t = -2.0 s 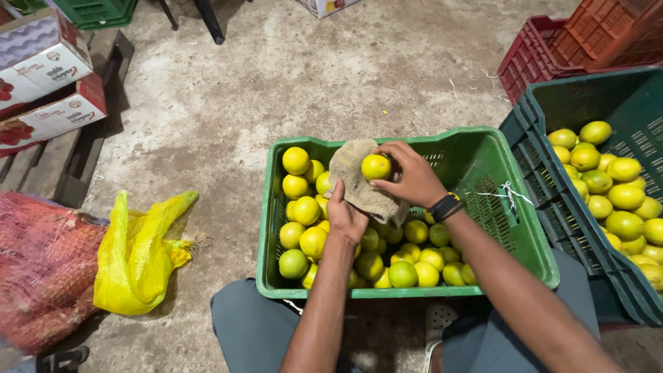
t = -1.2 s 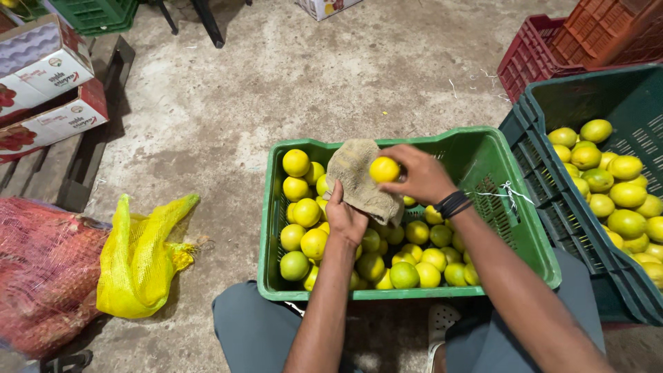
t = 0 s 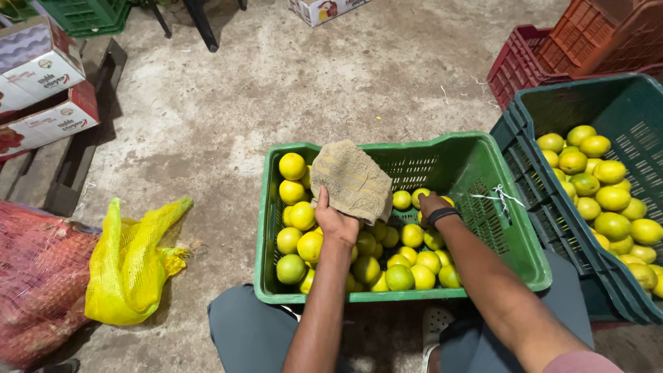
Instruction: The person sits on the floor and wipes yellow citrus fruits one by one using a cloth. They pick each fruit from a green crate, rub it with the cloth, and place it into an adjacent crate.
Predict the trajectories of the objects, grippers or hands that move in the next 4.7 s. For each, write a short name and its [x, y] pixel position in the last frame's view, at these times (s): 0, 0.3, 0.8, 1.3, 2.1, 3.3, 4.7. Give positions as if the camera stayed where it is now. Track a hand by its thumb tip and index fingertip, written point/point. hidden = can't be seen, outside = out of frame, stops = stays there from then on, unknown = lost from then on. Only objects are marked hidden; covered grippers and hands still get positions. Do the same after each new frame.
yellow citrus fruit: hidden hidden [389, 169] [363, 175] [354, 185] [366, 178] [366, 191]
left hand: [322, 187]/[340, 172] [321, 187]/[339, 172] [327, 182]/[346, 169] [330, 182]/[349, 168] [325, 182]/[344, 167] [337, 182]/[355, 171] [340, 182]/[359, 173]
right hand: [427, 224]/[422, 201] [417, 219]/[412, 209] [389, 188]/[387, 156] [369, 188]/[370, 157] [367, 182]/[360, 164] [364, 196]/[360, 167] [369, 206]/[358, 170]

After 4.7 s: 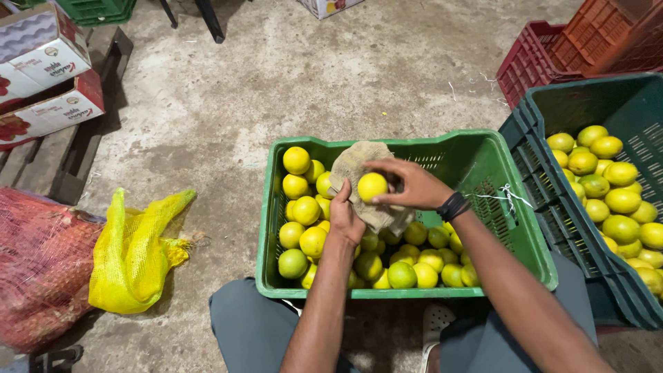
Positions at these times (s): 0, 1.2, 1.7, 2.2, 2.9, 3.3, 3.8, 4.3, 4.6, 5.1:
yellow citrus fruit: [372, 188] [379, 167] [374, 177] [374, 183] [371, 185] [371, 189] [371, 184] [373, 172] [367, 194] [368, 195]
right hand: [374, 203]/[364, 167] [373, 188]/[382, 153] [372, 194]/[371, 162] [376, 191]/[370, 161] [374, 202]/[369, 169] [377, 204]/[365, 171] [372, 201]/[366, 167] [374, 191]/[372, 158] [375, 210]/[361, 175] [374, 207]/[365, 176]

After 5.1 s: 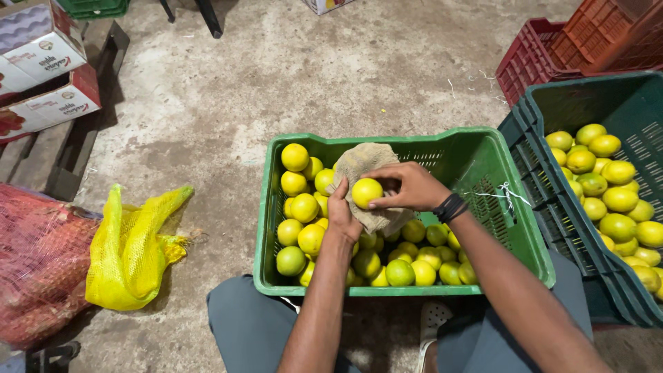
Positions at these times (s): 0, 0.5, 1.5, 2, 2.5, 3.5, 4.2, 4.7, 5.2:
beige wiping cloth: [369, 182] [367, 188] [368, 195] [370, 197] [367, 197] [368, 189] [361, 185] stops
yellow citrus fruit: [367, 193] [369, 186] [367, 174] [367, 182] [365, 182] [446, 139] hidden hidden hidden
left hand: [344, 176]/[367, 169] [344, 176]/[367, 168] [346, 178]/[365, 168] [344, 179]/[364, 170] [342, 180]/[361, 170] [337, 181]/[355, 171] [330, 181]/[348, 170] [325, 181]/[343, 168] [325, 183]/[343, 169]
right hand: [372, 205]/[363, 174] [377, 200]/[371, 169] [368, 195]/[359, 163] [370, 195]/[365, 162] [368, 193]/[365, 163] [444, 153]/[455, 133] [416, 171]/[421, 161] [383, 226]/[377, 217] [401, 200]/[403, 190]

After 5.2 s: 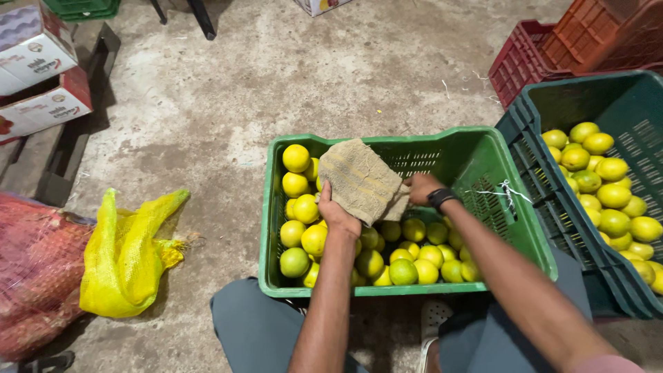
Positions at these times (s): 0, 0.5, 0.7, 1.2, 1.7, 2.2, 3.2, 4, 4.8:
yellow-green citrus fruit: hidden [369, 167] [368, 185] [383, 157] [380, 159] [384, 161] [376, 173] [371, 190] [380, 169]
left hand: [327, 181]/[345, 168] [338, 176]/[356, 163] [340, 175]/[359, 163] [349, 176]/[364, 165] [348, 174]/[366, 163] [346, 174]/[366, 163] [347, 175]/[366, 167] [347, 174]/[369, 167] [346, 175]/[363, 163]
right hand: [401, 199]/[402, 189] [376, 187]/[374, 154] [377, 184]/[367, 163] [376, 176]/[387, 145] [376, 178]/[385, 140] [383, 175]/[387, 141] [379, 180]/[381, 154] [373, 206]/[366, 175] [379, 185]/[380, 149]

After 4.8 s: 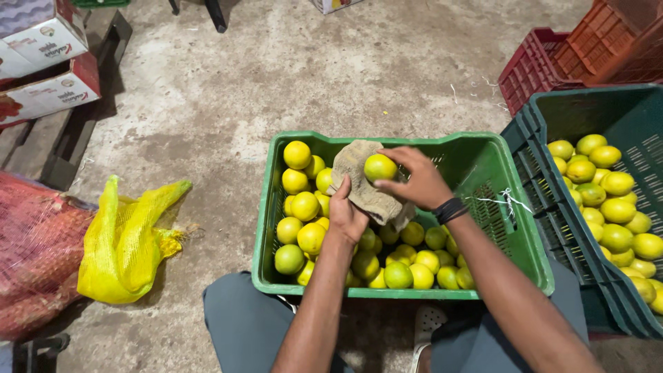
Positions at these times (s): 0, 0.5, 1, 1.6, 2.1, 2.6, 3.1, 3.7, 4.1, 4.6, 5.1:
yellow-green citrus fruit: [379, 169] [376, 164] [371, 170] [378, 174] [380, 167] [382, 170] [376, 170] [374, 178] [373, 173] [371, 180] [371, 187]
right hand: [377, 185]/[379, 149] [377, 181]/[380, 148] [374, 187]/[376, 154] [374, 190]/[375, 158] [376, 186]/[381, 152] [382, 188]/[384, 153] [381, 191]/[382, 152] [377, 197]/[375, 157] [371, 194]/[367, 156] [375, 197]/[368, 159] [377, 200]/[372, 169]

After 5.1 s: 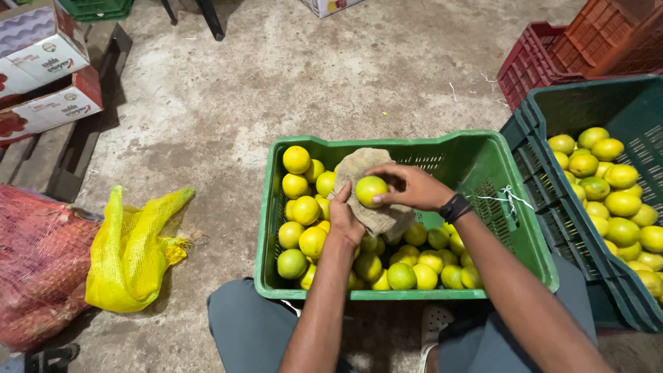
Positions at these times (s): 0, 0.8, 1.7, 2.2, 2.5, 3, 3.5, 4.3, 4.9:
yellow-green citrus fruit: [371, 191] [375, 178] [374, 181] [376, 192] [378, 173] [376, 167] [375, 169] [373, 175] [373, 182]
right hand: [377, 203]/[372, 172] [373, 190]/[379, 162] [380, 192]/[376, 158] [380, 204]/[369, 169] [375, 195]/[373, 159] [382, 189]/[375, 155] [374, 191]/[376, 156] [374, 195]/[373, 161] [370, 201]/[372, 165]

